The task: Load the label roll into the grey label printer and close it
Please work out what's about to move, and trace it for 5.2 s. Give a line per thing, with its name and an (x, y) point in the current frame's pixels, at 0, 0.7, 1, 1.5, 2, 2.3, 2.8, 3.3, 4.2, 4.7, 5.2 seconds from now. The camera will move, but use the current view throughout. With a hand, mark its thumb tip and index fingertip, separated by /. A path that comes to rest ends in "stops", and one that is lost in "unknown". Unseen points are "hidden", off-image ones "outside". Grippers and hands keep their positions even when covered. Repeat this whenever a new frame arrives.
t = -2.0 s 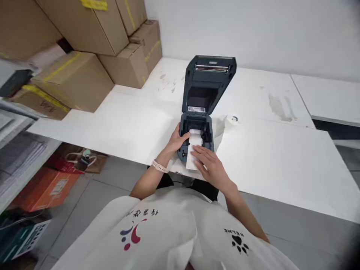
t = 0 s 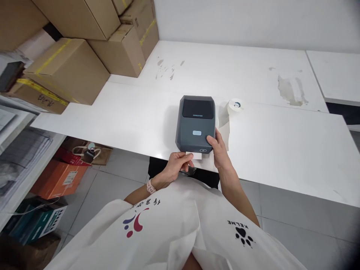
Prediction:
grey label printer: hidden (197, 123) (200, 117) (197, 109) stops
small narrow label roll: (194, 156) (194, 155) (194, 155) (194, 155) (193, 124) (200, 121) (248, 124) stops
large wide label roll: (235, 107) (235, 107) (235, 107) (235, 107) (235, 107) (235, 107) (235, 107) (238, 103) (190, 117) (193, 118) (194, 118)
left hand: (196, 153)/(192, 164) (176, 138)/(175, 124) (174, 114)/(177, 99) (189, 122)/(181, 106) (182, 125)/(181, 106) stops

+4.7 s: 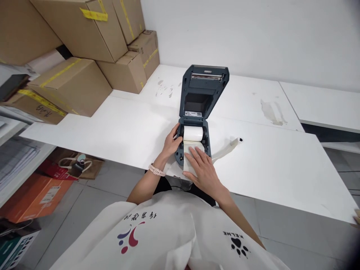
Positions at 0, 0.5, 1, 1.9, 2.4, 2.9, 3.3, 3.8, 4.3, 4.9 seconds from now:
grey label printer: (194, 122) (194, 123) (194, 122) (197, 139) (196, 140) (196, 141) (194, 141) (193, 140) (195, 139) (196, 138)
large wide label roll: (193, 134) (193, 134) (193, 134) (196, 169) (196, 169) (196, 169) (194, 173) (192, 173) (193, 169) (193, 169)
left hand: (181, 137)/(179, 122) (182, 136)/(179, 122) (183, 136)/(179, 124) (159, 139)/(155, 127) (208, 139)/(205, 117) (207, 136)/(202, 120) (188, 170)/(186, 182) (191, 168)/(189, 177) (173, 155)/(174, 143) (174, 150)/(175, 135)
right hand: (182, 171)/(182, 153) (180, 168)/(180, 154) (179, 171)/(182, 154) (226, 139)/(206, 129) unknown

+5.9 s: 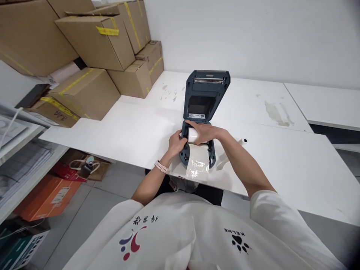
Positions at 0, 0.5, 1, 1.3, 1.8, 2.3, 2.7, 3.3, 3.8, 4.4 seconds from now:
grey label printer: (199, 124) (198, 126) (198, 126) (198, 126) (198, 125) (197, 126) (198, 127) (198, 127) (199, 130) (199, 140)
small narrow label roll: (243, 142) (243, 142) (243, 142) (246, 140) (194, 140) stops
large wide label roll: (195, 135) (236, 119) (230, 121) stops
left hand: (184, 140)/(185, 132) (185, 139)/(184, 131) (184, 139)/(184, 131) (185, 139)/(184, 131) (185, 140)/(184, 131) (187, 139)/(184, 131) (189, 138)/(184, 131) (194, 157)/(180, 142) (183, 153)/(174, 143) (193, 149)/(187, 138)
right hand: (196, 143)/(185, 121) (233, 128)/(233, 112) (245, 142)/(242, 130) (242, 144)/(237, 138) (195, 138)/(190, 134) (191, 166)/(188, 156) (196, 166)/(187, 155) (207, 149)/(201, 138) (241, 102)/(213, 103) (207, 150)/(211, 140)

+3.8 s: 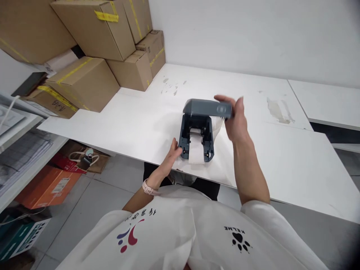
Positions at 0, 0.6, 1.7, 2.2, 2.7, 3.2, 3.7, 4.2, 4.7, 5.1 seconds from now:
grey label printer: (199, 124) (198, 134) (198, 134) (200, 132) (198, 121) (198, 118) (198, 120) (197, 120) stops
small narrow label roll: (196, 135) (196, 135) (191, 163) (197, 158) (197, 158) (195, 134) (245, 134) (236, 134) stops
large wide label roll: (230, 116) (230, 116) (230, 116) (230, 116) (230, 116) (230, 116) (230, 116) (230, 116) (208, 121) (193, 130)
left hand: (182, 147)/(173, 137) (192, 142)/(186, 132) (184, 159)/(182, 170) (181, 140)/(183, 129) (190, 132)/(182, 117) (184, 135)/(183, 118) stops
right hand: (243, 94)/(214, 96) (206, 144)/(210, 134) (194, 150)/(196, 141) (213, 149)/(217, 133) unknown

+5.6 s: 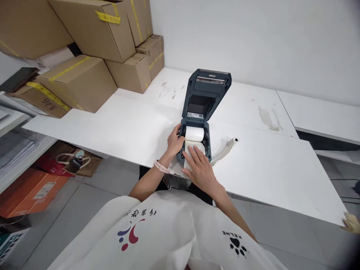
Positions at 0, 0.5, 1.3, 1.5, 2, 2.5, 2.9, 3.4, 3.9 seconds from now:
grey label printer: (196, 124) (196, 124) (197, 125) (197, 124) (199, 139) stops
large wide label roll: (195, 134) (196, 134) (195, 136) (194, 168) (194, 168) (194, 168) (195, 169) (194, 172) (191, 171)
left hand: (182, 138)/(182, 123) (182, 137)/(183, 123) (189, 157)/(178, 140) (179, 151)/(173, 138) (202, 129)/(194, 109) (198, 138)/(196, 123) (183, 163)/(180, 175) (190, 171)/(185, 182) (175, 152)/(175, 146)
right hand: (182, 168)/(181, 153) (184, 163)/(184, 148) (243, 82)/(233, 71) (252, 89)/(221, 84) (209, 145)/(222, 131) (205, 149)/(212, 141) (206, 149)/(210, 140) (205, 151)/(213, 137) (193, 153)/(192, 146)

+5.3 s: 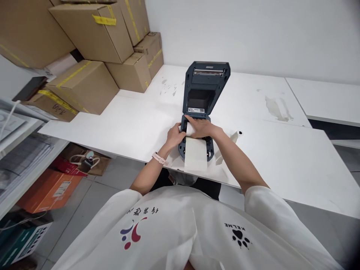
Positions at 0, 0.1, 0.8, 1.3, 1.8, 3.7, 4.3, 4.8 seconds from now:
grey label printer: (197, 119) (197, 118) (197, 119) (197, 120) (197, 118) (200, 130) (198, 133) (198, 134)
small narrow label roll: (238, 134) (238, 134) (238, 134) (238, 134) (198, 124) (197, 152) (197, 152) (201, 159)
large wide label roll: (193, 130) (193, 129) (231, 116) stops
left hand: (183, 133)/(183, 124) (183, 133)/(183, 125) (183, 133)/(182, 124) (184, 133)/(183, 124) (184, 133)/(183, 124) (174, 138)/(173, 132) (191, 139)/(186, 131) (199, 161)/(196, 171)
right hand: (191, 138)/(184, 117) (193, 138)/(183, 116) (225, 125)/(225, 105) (241, 141)/(239, 129) (200, 129)/(194, 123) (222, 117)/(210, 108) (206, 140)/(210, 130) (207, 140)/(210, 130)

